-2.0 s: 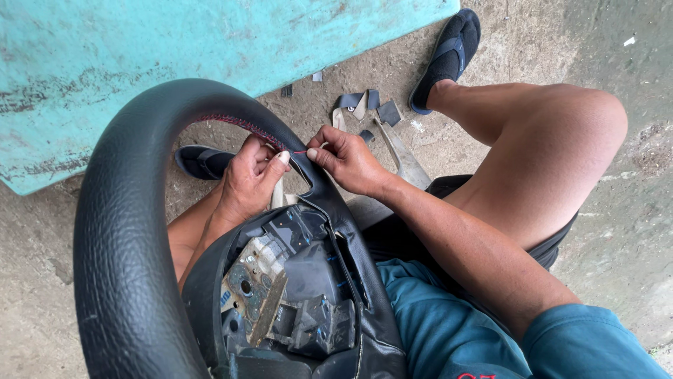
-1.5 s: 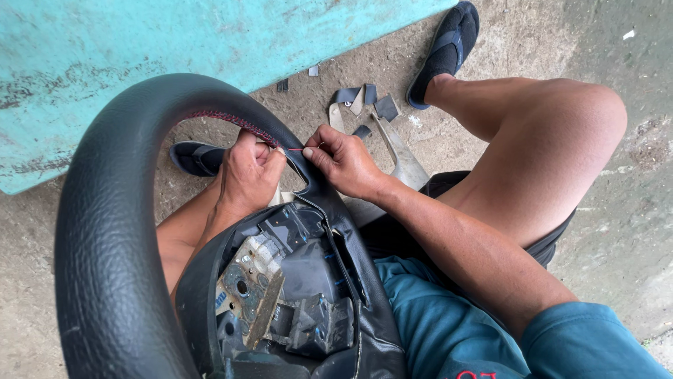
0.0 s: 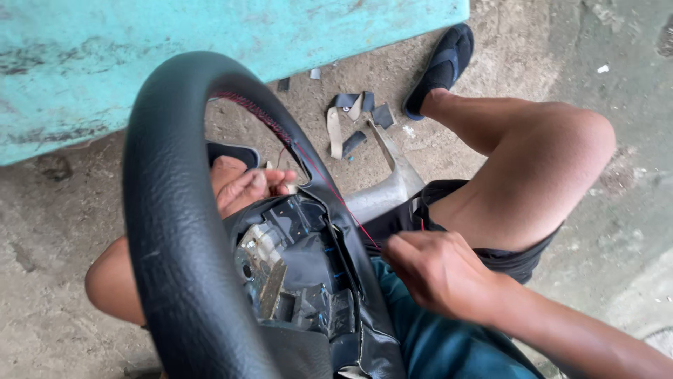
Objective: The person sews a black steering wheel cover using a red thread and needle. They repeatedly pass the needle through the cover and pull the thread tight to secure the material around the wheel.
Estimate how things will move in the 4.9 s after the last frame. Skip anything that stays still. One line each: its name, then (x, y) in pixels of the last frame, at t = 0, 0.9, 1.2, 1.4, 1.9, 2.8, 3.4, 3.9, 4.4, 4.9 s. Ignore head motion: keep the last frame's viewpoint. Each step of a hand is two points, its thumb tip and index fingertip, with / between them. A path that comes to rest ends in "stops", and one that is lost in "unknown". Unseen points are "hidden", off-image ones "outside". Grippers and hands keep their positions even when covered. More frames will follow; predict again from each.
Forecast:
black steering wheel with cover: (258, 234) (253, 234) (250, 236) (250, 238) (261, 235) (264, 234) (275, 232) stops
red thread: (357, 223) (347, 207) (349, 175) (340, 187) (300, 190) (300, 191) (298, 190) (290, 164) (290, 163) (293, 159)
sewing needle: hidden hidden (388, 145) (382, 135) (314, 153) (309, 155) (306, 151) (301, 153) (304, 152) (306, 150)
left hand: (259, 182)/(276, 187) (275, 155)/(283, 154) (283, 163)/(286, 163) (286, 165)/(291, 164) (287, 165)/(291, 156) (288, 170)/(291, 160) (292, 171)/(296, 153) (287, 188)/(299, 163) (283, 189)/(296, 162) (284, 191)/(294, 165)
right hand: (397, 268)/(399, 260) (441, 234)/(424, 214) (421, 153)/(417, 151) (398, 144)/(397, 134) (322, 157)/(327, 150) (314, 161)/(320, 158) (307, 155)/(321, 158) (304, 155)/(316, 155) (305, 155)/(316, 152) (312, 155)/(317, 155)

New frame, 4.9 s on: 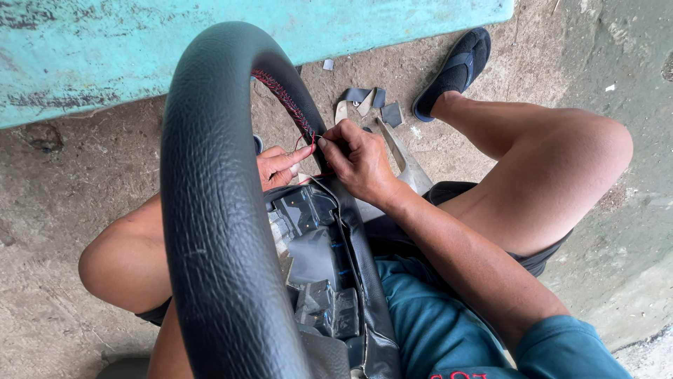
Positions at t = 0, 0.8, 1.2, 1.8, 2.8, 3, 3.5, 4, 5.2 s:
black steering wheel with cover: (278, 219) (276, 220) (273, 220) (269, 224) (271, 224) (266, 227) (272, 228) (271, 228) (264, 230)
red thread: (301, 145) (300, 146) (299, 150) (299, 163) (343, 156) (337, 157) (323, 149) (308, 148) hidden
sewing needle: (317, 137) (316, 138) (310, 143) (303, 149) (297, 145) (293, 147) (292, 147) hidden hidden
left hand: (287, 177)/(299, 151) (287, 177)/(296, 153) (289, 175)/(297, 156) (287, 152)/(295, 146) (295, 154)/(290, 157) (292, 157)/(287, 160) (289, 153)/(290, 148) (229, 181)/(226, 177) (232, 152)/(232, 146)
right hand: (323, 142)/(327, 143) (321, 145)/(327, 140) (321, 146)/(324, 139) (312, 151)/(316, 146) (394, 187)/(390, 204) (373, 178)/(375, 196) (347, 175)/(355, 185) (342, 188)/(339, 177) (265, 168)/(263, 164)

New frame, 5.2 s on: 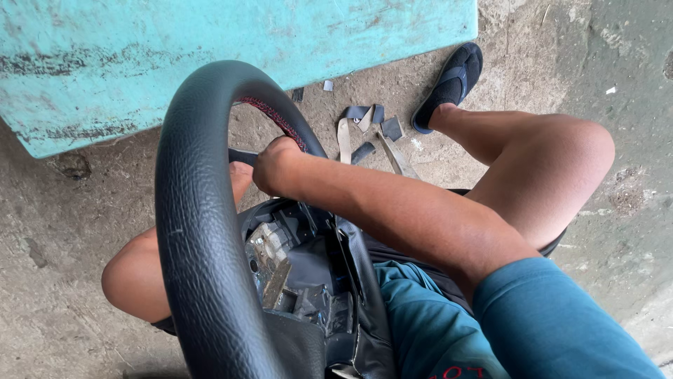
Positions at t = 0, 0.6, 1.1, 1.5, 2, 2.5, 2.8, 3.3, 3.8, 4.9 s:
red thread: hidden (322, 149) (408, 143) (411, 188) (415, 250) (333, 177) (319, 185) (315, 186) (308, 187) (308, 187)
sewing needle: hidden hidden hidden hidden hidden hidden (319, 156) (303, 151) (304, 150) (308, 156)
left hand: (243, 165)/(243, 160) (247, 163)/(248, 158) (170, 192)/(169, 187) (211, 174)/(213, 173) (266, 134)/(282, 143) (299, 158)/(302, 161) (298, 156)/(307, 162) (295, 161)/(298, 163) (294, 160)/(296, 161) (305, 164)/(302, 166)
right hand: (272, 178)/(271, 175) (365, 150)/(355, 140) (669, 110)/(645, 113) unknown

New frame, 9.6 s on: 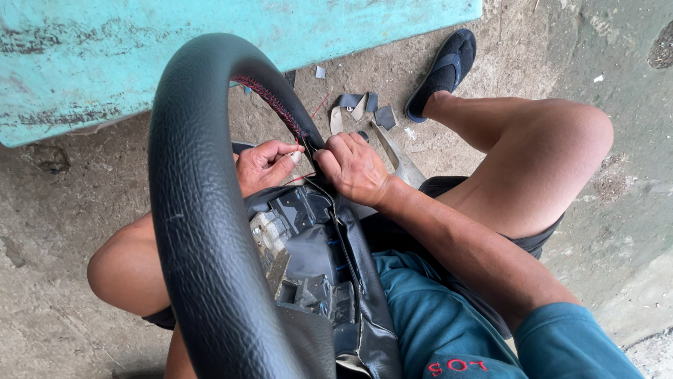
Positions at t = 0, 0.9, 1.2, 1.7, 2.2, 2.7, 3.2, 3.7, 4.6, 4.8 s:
black steering wheel with cover: (272, 223) (270, 222) (270, 223) (278, 220) (278, 219) (269, 225) (267, 229) (295, 218) (261, 218) (260, 226)
red thread: (301, 177) (299, 175) (319, 171) (316, 169) (312, 126) (441, 120) (309, 138) (307, 137) (300, 144) (298, 146)
sewing needle: (304, 140) (304, 139) (302, 142) (303, 135) (449, 119) (601, 103) hidden hidden hidden hidden
left hand: (294, 162)/(300, 153) (294, 156)/(299, 151) (295, 158)/(300, 151) (295, 156)/(302, 153) (291, 147)/(299, 150) (285, 147)/(286, 122) (276, 153)/(284, 157) (267, 129)/(276, 131) (236, 134)/(242, 146) (225, 143)/(233, 148)
right hand: (323, 172)/(318, 157) (312, 153)/(322, 151) (335, 144)/(336, 122) (318, 139)/(311, 128) (455, 71)/(461, 76) (617, 122)/(620, 110) (337, 143)/(336, 139) (339, 115)/(333, 128) (332, 98)/(340, 119) (333, 99)/(338, 119)

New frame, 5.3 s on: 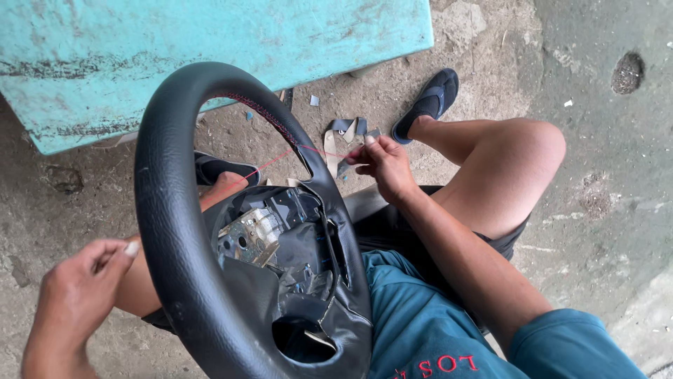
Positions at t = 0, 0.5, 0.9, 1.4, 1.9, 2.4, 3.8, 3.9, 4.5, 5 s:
black steering wheel with cover: (253, 227) (253, 227) (253, 227) (253, 227) (253, 227) (265, 251) (258, 232) (258, 230) (246, 220) (246, 220)
red thread: (300, 147) (316, 143) (378, 148) (416, 177) (419, 190) (428, 185) (310, 132) (308, 129) (302, 124) (297, 125)
left hand: (132, 253)/(132, 255) (152, 280)/(153, 279) (139, 281)/(136, 281) (180, 321)/(171, 313) (169, 179)/(101, 136) (241, 98)/(228, 86) (266, 156)/(266, 150) (267, 156)/(269, 153) (263, 154)/(270, 149) (268, 150)/(270, 146)
right hand: (369, 140)/(365, 152) (395, 166)/(402, 169) (503, 174)/(513, 174) (539, 218)/(534, 207) (536, 244)/(536, 232) (553, 235)/(549, 222) (410, 143)/(408, 143) (355, 146)/(355, 143) (299, 143)/(305, 139) (292, 146)/(302, 145)

